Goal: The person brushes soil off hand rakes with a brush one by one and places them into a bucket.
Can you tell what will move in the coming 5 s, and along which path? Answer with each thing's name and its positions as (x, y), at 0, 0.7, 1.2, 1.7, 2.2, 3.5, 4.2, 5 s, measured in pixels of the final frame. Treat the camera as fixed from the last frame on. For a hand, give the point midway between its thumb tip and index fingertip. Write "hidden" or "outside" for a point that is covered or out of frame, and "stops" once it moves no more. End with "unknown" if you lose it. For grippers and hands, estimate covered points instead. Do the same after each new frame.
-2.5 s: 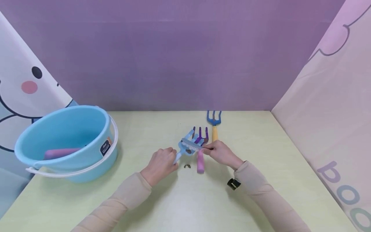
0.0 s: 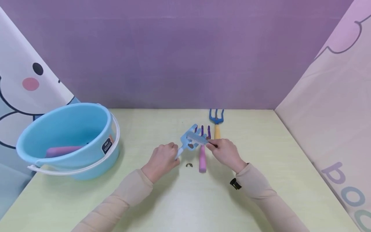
light blue hand rake: (182, 149) (181, 149) (180, 149) (179, 147) (179, 148) (177, 146) (176, 147) (173, 151)
blue cleaning brush: (205, 141) (207, 139) (210, 138) (209, 142) (205, 145) (198, 149) (197, 147) (219, 137)
right hand: (206, 144) (208, 141) (210, 140) (211, 145) (206, 148) (201, 157) (198, 150) (219, 144)

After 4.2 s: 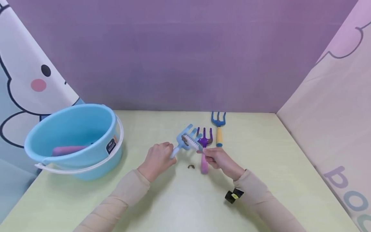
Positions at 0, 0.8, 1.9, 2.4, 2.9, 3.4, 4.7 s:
light blue hand rake: (178, 148) (176, 152) (168, 143) (180, 145) (185, 146) stops
blue cleaning brush: (199, 148) (221, 139) (218, 137) (207, 139) (200, 141) (199, 140) (207, 136)
left hand: (169, 156) (171, 162) (166, 151) (178, 151) (183, 152) stops
right hand: (199, 152) (221, 146) (219, 144) (208, 142) (200, 142) (199, 143) (207, 138)

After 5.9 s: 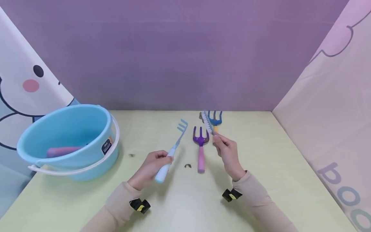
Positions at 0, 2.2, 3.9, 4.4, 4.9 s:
light blue hand rake: (173, 150) hidden hidden (80, 154) (80, 154)
blue cleaning brush: (212, 131) (220, 134) stops
right hand: (212, 136) (220, 139) (221, 143) stops

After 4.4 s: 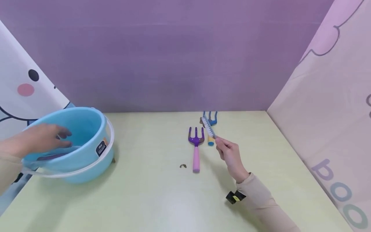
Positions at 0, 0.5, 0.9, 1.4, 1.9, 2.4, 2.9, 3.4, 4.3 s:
purple hand rake with pink handle: (197, 150) (197, 150) (197, 150) (197, 150) (197, 150) (196, 150) (197, 149) (197, 149) (185, 144)
left hand: (71, 141) (76, 127) (103, 137) (160, 158) (190, 157) (196, 158) (196, 155) (197, 157) (183, 151)

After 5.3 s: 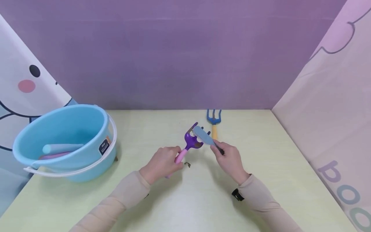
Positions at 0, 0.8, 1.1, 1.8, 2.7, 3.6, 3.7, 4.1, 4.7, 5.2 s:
blue cleaning brush: (211, 142) (210, 141) (208, 140) (205, 143) (207, 146) (208, 145) (209, 144) (210, 144) (208, 150) (209, 149)
right hand: (211, 144) (209, 142) (207, 142) (205, 145) (206, 148) (210, 147) (211, 147) (212, 147) (208, 153) (209, 151)

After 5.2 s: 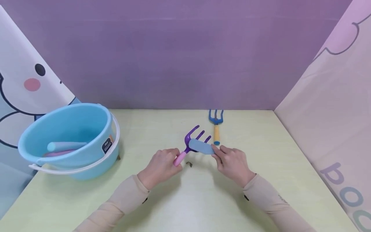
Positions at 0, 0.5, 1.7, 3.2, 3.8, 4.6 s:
purple hand rake with pink handle: (183, 154) (183, 154) (176, 152) (171, 146) (170, 136) (162, 134)
blue cleaning brush: (211, 150) (213, 149) (217, 147) (226, 137) stops
left hand: (178, 162) (177, 162) (170, 161) (168, 155) (168, 145) (159, 142)
right hand: (211, 151) (214, 150) (217, 150) (226, 140) stops

